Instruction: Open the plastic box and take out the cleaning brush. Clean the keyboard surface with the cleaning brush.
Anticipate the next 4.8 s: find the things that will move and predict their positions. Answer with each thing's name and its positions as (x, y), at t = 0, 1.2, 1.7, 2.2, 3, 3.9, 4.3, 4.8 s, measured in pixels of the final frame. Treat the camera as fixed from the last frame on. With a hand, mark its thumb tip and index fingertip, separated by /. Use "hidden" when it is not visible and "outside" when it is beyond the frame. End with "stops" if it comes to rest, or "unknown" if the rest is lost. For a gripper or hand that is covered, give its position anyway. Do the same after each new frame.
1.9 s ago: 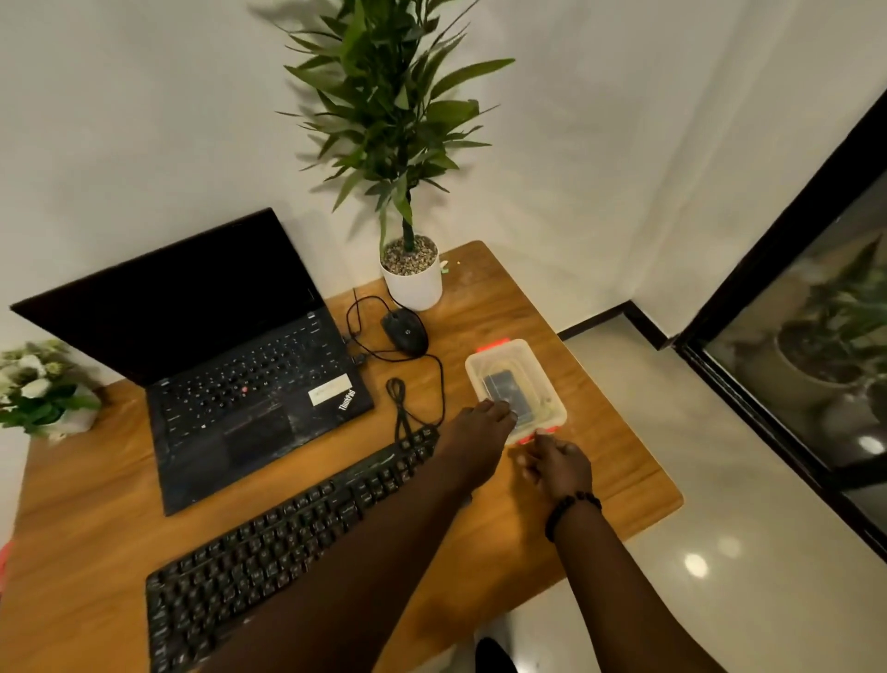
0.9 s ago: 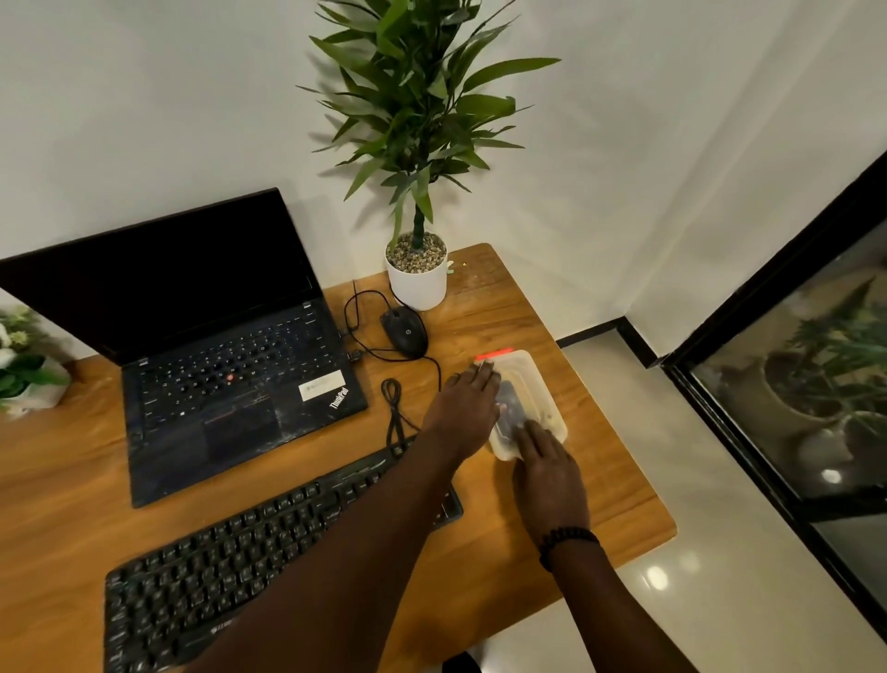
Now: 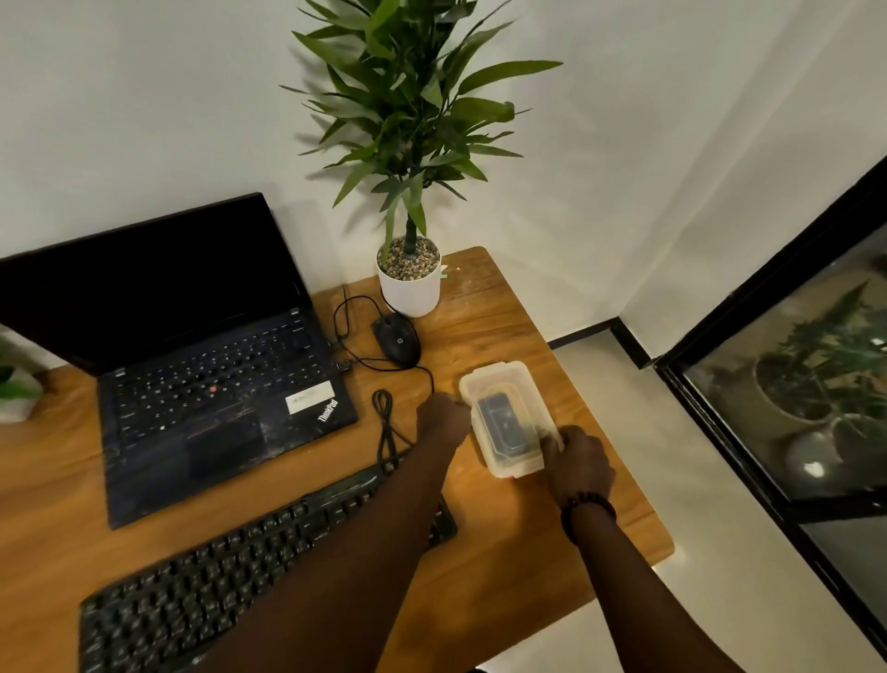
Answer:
translucent plastic box lid: (509, 418) (603, 498) stops
black cleaning brush: (503, 423) (503, 423) (503, 423) (495, 419) (481, 410) (426, 465) (436, 506) (482, 568)
black wired keyboard: (263, 583) (263, 583) (263, 583) (263, 583) (263, 583) (263, 583) (266, 603) outside
left hand: (463, 405)/(460, 418) (503, 477)/(485, 468) (477, 462)/(473, 427) (463, 474)/(476, 427) (455, 383)/(473, 406) (383, 465)/(380, 438) (367, 592)/(354, 468) (371, 654)/(360, 518)
right hand: (547, 435)/(563, 433) (569, 543)/(585, 508) (556, 475)/(568, 452) (498, 420)/(514, 416) (484, 404)/(468, 398) (408, 483)/(417, 453) (416, 515)/(427, 495) (460, 569)/(469, 550)

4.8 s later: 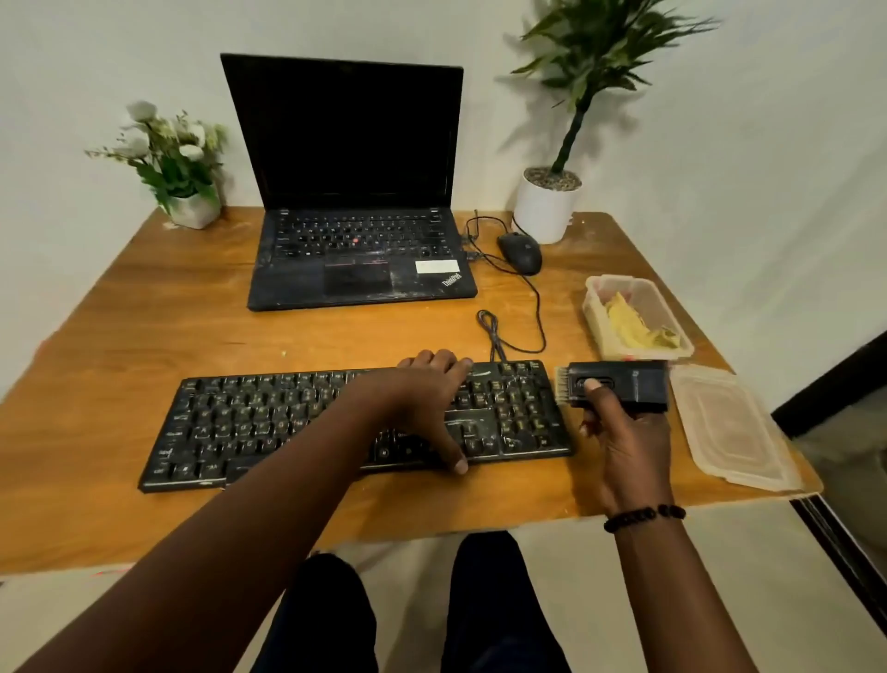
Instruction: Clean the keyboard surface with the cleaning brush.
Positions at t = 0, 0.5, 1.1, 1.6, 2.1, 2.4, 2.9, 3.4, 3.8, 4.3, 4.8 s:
black cleaning brush: (614, 386) (591, 388) (568, 338) (542, 337) (533, 348) (521, 351) (546, 346) (545, 366) (547, 361) (550, 392) (556, 416)
right hand: (590, 382)/(600, 371) (565, 396)/(587, 371) (550, 362)/(563, 325) (530, 359)/(538, 323) (520, 376)/(525, 335) (511, 381)/(513, 342) (530, 369)/(541, 327) (528, 394)/(534, 366) (530, 385)/(539, 350) (532, 415)/(537, 380) (528, 431)/(547, 404)

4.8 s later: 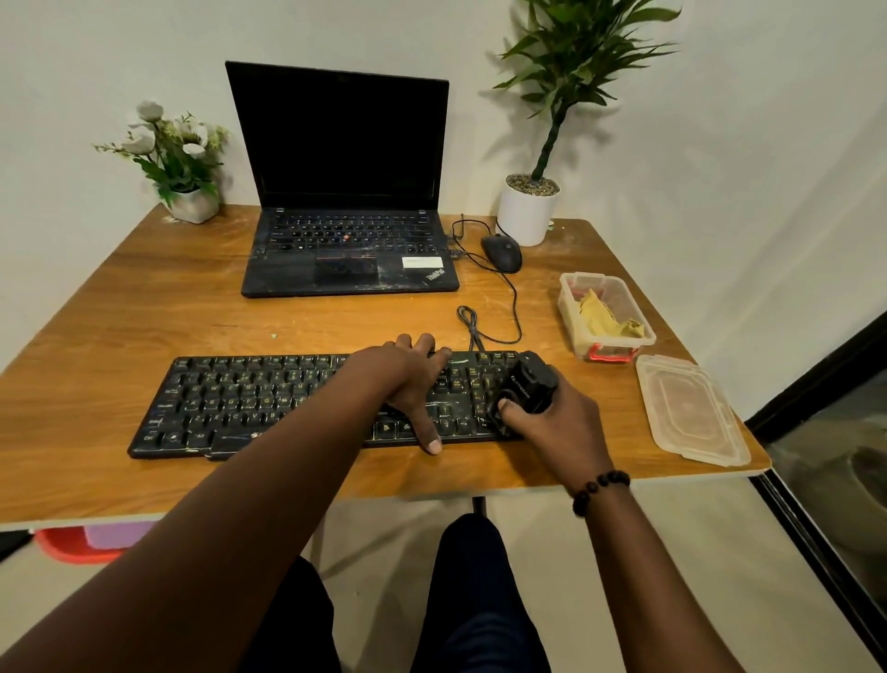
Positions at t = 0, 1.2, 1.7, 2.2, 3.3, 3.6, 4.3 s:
black cleaning brush: (524, 389) (520, 404) (556, 404) (552, 404) (521, 399) (506, 417) (495, 367)
right hand: (498, 403)/(516, 378) (492, 409)/(513, 392) (525, 406)/(536, 394) (521, 403)/(537, 383) (499, 423)/(512, 384) (492, 445)/(489, 403) (485, 401)/(483, 366)

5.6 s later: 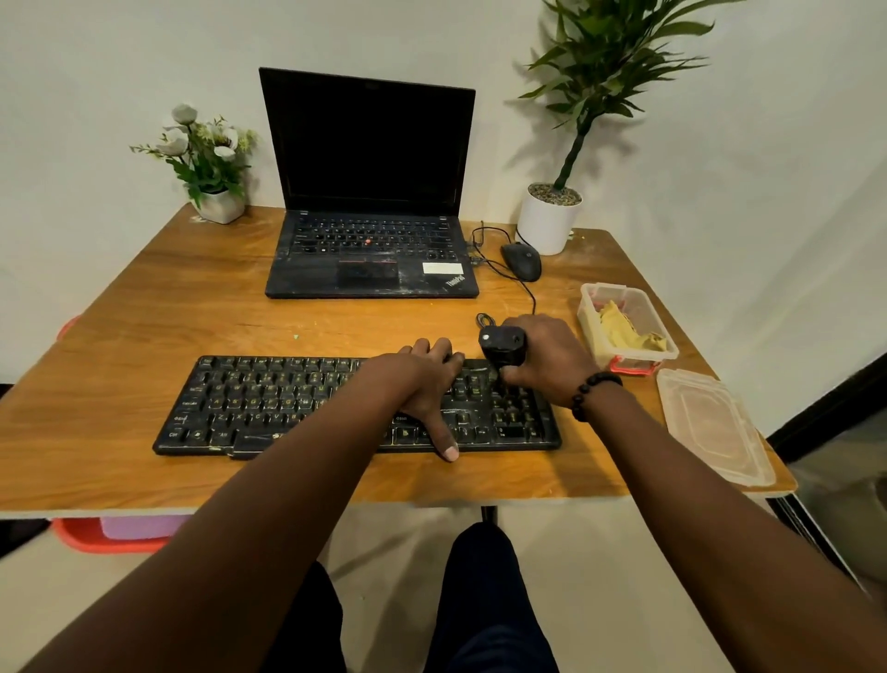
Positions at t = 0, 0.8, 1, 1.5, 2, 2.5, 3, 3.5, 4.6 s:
black cleaning brush: (503, 350) (503, 332) (503, 337) (498, 343) (491, 343) (470, 340) (465, 339) (454, 343) (481, 358)
left hand: (449, 457)/(463, 351) (450, 458)/(465, 351) (451, 458)/(466, 351) (424, 461)/(439, 347) (412, 458)/(420, 356) stops
right hand: (498, 374)/(501, 350) (500, 356)/(506, 337) (500, 359)/(504, 341) (491, 369)/(491, 339) (486, 363)/(484, 334) (467, 361)/(468, 339) (460, 362)/(460, 336) (449, 364)/(451, 341) (472, 384)/(478, 355)

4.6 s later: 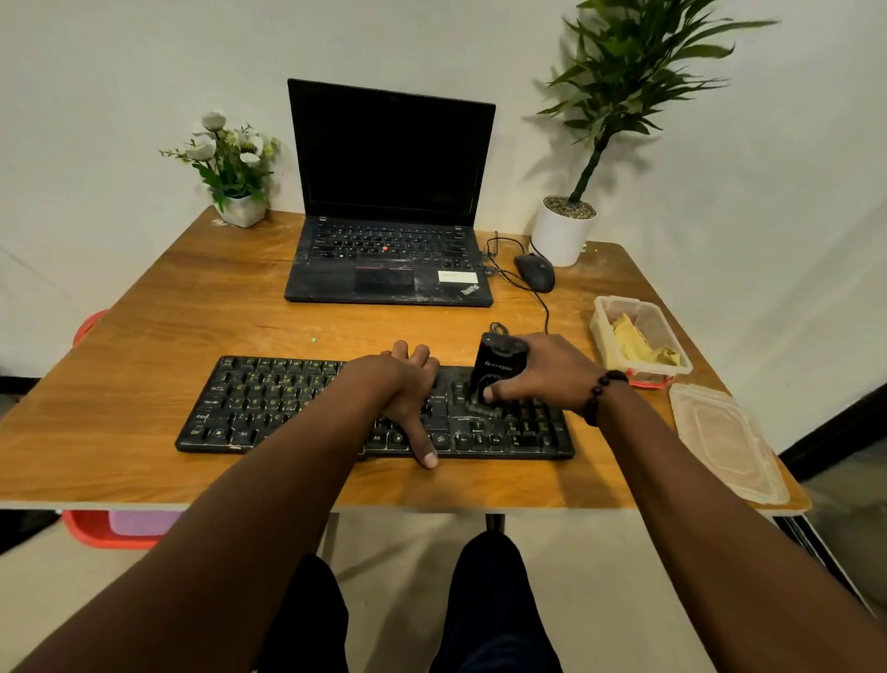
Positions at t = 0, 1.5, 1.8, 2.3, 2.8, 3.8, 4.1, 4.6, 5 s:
black cleaning brush: (496, 366) (475, 402) (472, 395) (471, 407) (508, 385) (512, 426) (529, 420) (533, 435) (552, 417)
left hand: (427, 463)/(435, 364) (431, 466)/(436, 363) (430, 465)/(437, 362) (430, 465)/(436, 360) (432, 467)/(435, 361) (437, 463)/(438, 358) (442, 465)/(439, 360) (454, 467)/(446, 363) (445, 469)/(444, 356)
right hand: (488, 392)/(493, 363) (470, 434)/(463, 401) (463, 429)/(460, 393) (453, 440)/(461, 397) (487, 410)/(498, 376) (490, 435)/(507, 413) (501, 428)/(522, 419) (509, 439)/(527, 427) (523, 418)/(546, 409)

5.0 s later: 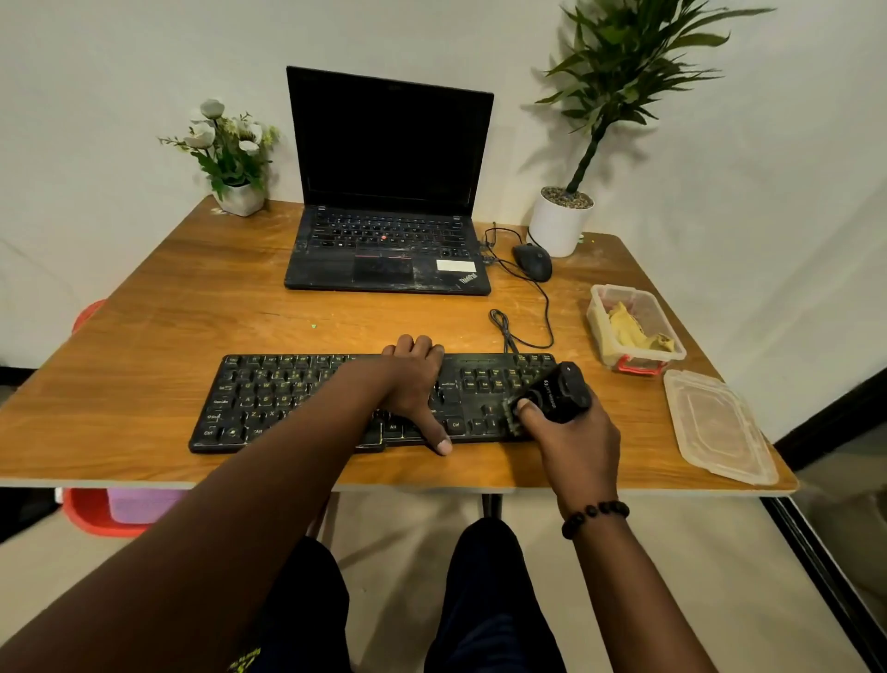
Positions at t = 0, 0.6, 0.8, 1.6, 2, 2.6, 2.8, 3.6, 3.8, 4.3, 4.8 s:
black cleaning brush: (549, 398) (479, 399) (510, 381) (513, 373) (495, 369) (489, 359) (482, 355) (473, 357) (462, 359) (473, 350) (474, 333)
black wired keyboard: (388, 400) (387, 401) (401, 397) (397, 398) (401, 398) stops
left hand: (445, 450)/(444, 342) (411, 448)/(407, 350) (430, 445)/(417, 347) stops
right hand: (521, 399)/(543, 391) (455, 410)/(478, 393) (482, 391)/(505, 376) (484, 383)/(508, 370) (472, 378)/(495, 372) (466, 368)/(490, 358) (459, 366)/(482, 357) (467, 381)/(471, 354) (450, 382)/(453, 355) (465, 375)/(466, 348) (463, 357)/(469, 328)

